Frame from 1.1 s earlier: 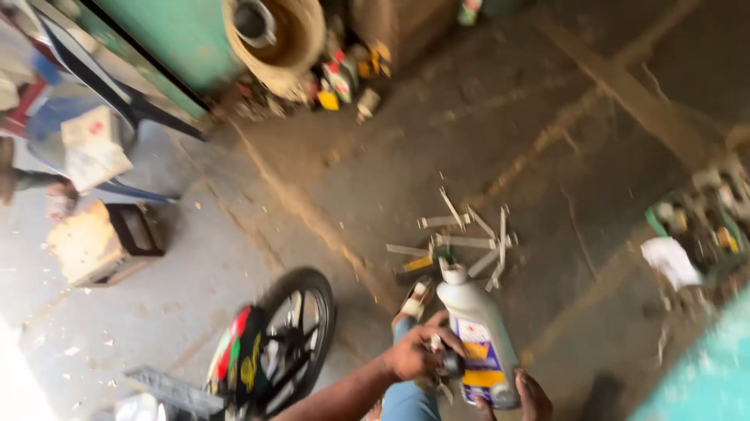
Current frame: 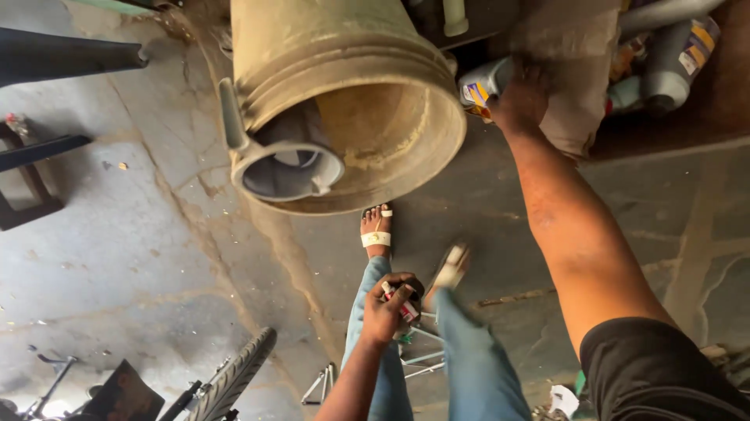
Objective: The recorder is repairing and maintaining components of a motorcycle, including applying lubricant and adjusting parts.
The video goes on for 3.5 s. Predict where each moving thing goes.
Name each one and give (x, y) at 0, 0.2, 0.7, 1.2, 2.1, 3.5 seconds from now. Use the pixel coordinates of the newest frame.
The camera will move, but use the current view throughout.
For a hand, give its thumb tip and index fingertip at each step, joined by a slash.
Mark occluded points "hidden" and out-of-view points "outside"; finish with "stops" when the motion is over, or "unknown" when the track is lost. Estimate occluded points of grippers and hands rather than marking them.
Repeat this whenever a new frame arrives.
small red and white tube: (402, 304) (416, 275) (454, 203) (440, 237) (476, 219) (398, 344)
small black bottle cap: (409, 340) (429, 257) (445, 196) (457, 149) hidden hidden
left hand: (407, 287)/(410, 281) (426, 255)/(426, 252) (492, 192)/(478, 194) (443, 233)/(448, 234) (440, 246)/(438, 239) (424, 362)/(423, 355)
right hand: (492, 97)/(521, 50) (496, 103)/(520, 72) (510, 115)/(505, 102) (456, 155)/(450, 137) (475, 246)/(469, 240) (395, 313)/(389, 304)

